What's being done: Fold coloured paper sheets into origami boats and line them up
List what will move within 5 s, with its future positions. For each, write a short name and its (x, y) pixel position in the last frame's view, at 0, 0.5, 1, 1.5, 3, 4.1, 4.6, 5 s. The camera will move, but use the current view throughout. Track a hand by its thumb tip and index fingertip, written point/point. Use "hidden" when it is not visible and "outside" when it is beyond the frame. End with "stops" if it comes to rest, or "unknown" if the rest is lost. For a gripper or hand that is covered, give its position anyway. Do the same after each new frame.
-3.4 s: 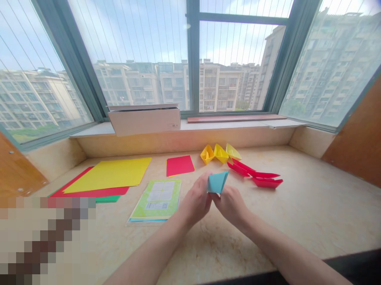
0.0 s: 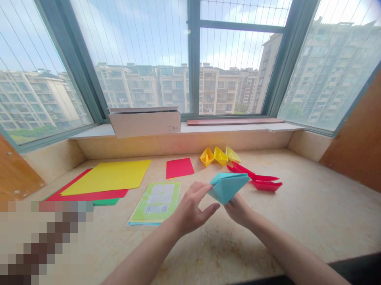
light blue paper boat: (228, 186) (216, 188) (210, 186) (208, 189) (201, 181) (217, 182) (215, 182) (213, 189)
left hand: (218, 206)/(217, 189) (219, 201)/(210, 184) (206, 195)/(210, 193) (200, 184)/(203, 180) (199, 190)/(199, 185) (216, 197)/(210, 176) (211, 196)/(206, 173) (207, 187)/(209, 178)
right hand: (217, 195)/(210, 192) (215, 196)/(208, 190) (214, 191)/(211, 189) (215, 191)/(216, 197) (225, 187)/(220, 183) (226, 181)/(218, 179) (217, 195)/(212, 188) (217, 200)/(207, 185)

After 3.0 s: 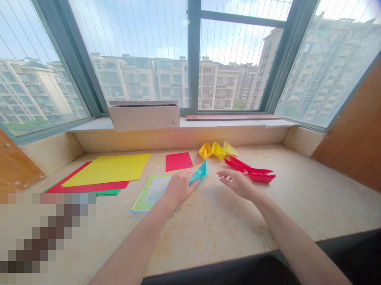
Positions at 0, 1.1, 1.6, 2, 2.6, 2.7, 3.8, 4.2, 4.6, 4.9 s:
light blue paper boat: (199, 173) (215, 173) (212, 173) (211, 180) (214, 172) (215, 171) (207, 175) (207, 180) (210, 186) (210, 187)
left hand: (198, 182)/(197, 177) (214, 187)/(208, 168) (209, 185)/(205, 165) (205, 177)/(208, 169) (200, 175)/(204, 169) (201, 174)/(201, 171) (195, 172)/(198, 169) (198, 177)/(203, 172) (201, 185)/(209, 176) (202, 186)/(209, 181)
right hand: (222, 179)/(217, 175) (223, 172)/(216, 171) (214, 185)/(210, 178) (214, 189)/(206, 176) (217, 182)/(215, 178) (219, 181)/(214, 177) (218, 179)/(213, 174) (213, 183)/(212, 181) (216, 185)/(216, 190) (212, 189)/(215, 192)

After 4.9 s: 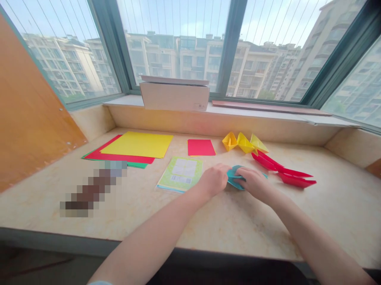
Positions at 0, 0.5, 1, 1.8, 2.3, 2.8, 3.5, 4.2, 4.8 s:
light blue paper boat: (235, 177) (236, 177) (235, 174) (236, 167) (238, 168) (242, 169) (237, 167) (251, 166) (249, 167)
left hand: (226, 174)/(234, 171) (226, 173)/(233, 170) (225, 171)/(231, 169) (227, 170)/(230, 164) (233, 168)/(234, 171) (232, 168)/(232, 173) (231, 179)/(232, 175) (237, 170)/(238, 154) (236, 170)/(240, 164)
right hand: (236, 179)/(238, 183) (237, 177)/(236, 182) (237, 176)/(232, 170) (255, 162)/(249, 158) (249, 169)/(247, 174) (250, 171)/(254, 182) (249, 168)/(243, 167) (255, 165)/(244, 163) (251, 170)/(242, 165)

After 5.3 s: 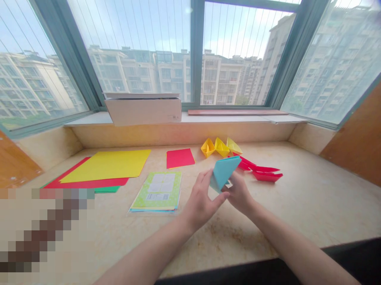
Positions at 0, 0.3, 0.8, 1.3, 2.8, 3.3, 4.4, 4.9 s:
light blue paper boat: (224, 172) (215, 171) (207, 172) (212, 186) (208, 199) (212, 185) (217, 181) (249, 139)
left hand: (226, 193)/(218, 170) (214, 179)/(218, 170) (201, 168)/(206, 168) (208, 173)/(210, 170) (199, 173)/(204, 168) (203, 169)/(200, 159) (209, 175)/(217, 171) (208, 187)/(212, 190)
right hand: (218, 183)/(217, 180) (215, 179)/(211, 173) (219, 178)/(213, 170) (218, 176)/(218, 185) (212, 190)/(220, 203) (217, 181)/(219, 192) (217, 178)/(215, 176) (250, 139)/(248, 138)

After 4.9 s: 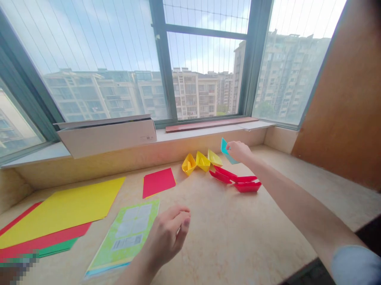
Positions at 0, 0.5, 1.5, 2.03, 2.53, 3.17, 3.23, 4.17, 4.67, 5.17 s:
light blue paper boat: (227, 151) (228, 154) (228, 159) stops
left hand: (186, 220)/(192, 222) (181, 218)/(184, 222) (187, 217)/(184, 227) (176, 206)/(175, 213) (169, 202)/(168, 208) (113, 210)/(104, 216) (114, 210)/(104, 216) unknown

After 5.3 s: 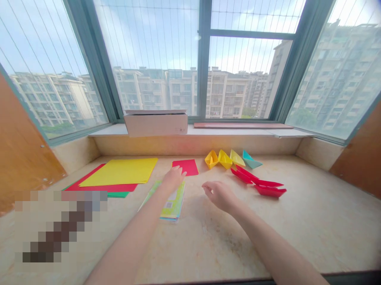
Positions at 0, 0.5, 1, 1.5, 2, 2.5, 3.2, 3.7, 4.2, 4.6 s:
small red square paper sheet: (186, 167) (188, 167) (195, 161) (206, 185) (208, 181) (209, 183) (216, 186) (211, 193) (208, 184) (204, 184)
left hand: (184, 173)/(182, 171) (192, 176)/(189, 173) (187, 160)/(188, 161) (197, 179)/(192, 188) (195, 178)/(191, 187) (201, 183)/(200, 191) (204, 191)/(207, 186) (207, 192)/(208, 190) (201, 187)/(202, 182) (201, 186)/(202, 183)
right hand: (207, 189)/(203, 192) (212, 184)/(209, 189) (212, 180)/(209, 176) (211, 177)/(211, 171) (217, 171)/(213, 171) (213, 182)/(210, 180) (225, 169)/(215, 172) (213, 186)/(206, 181) unknown

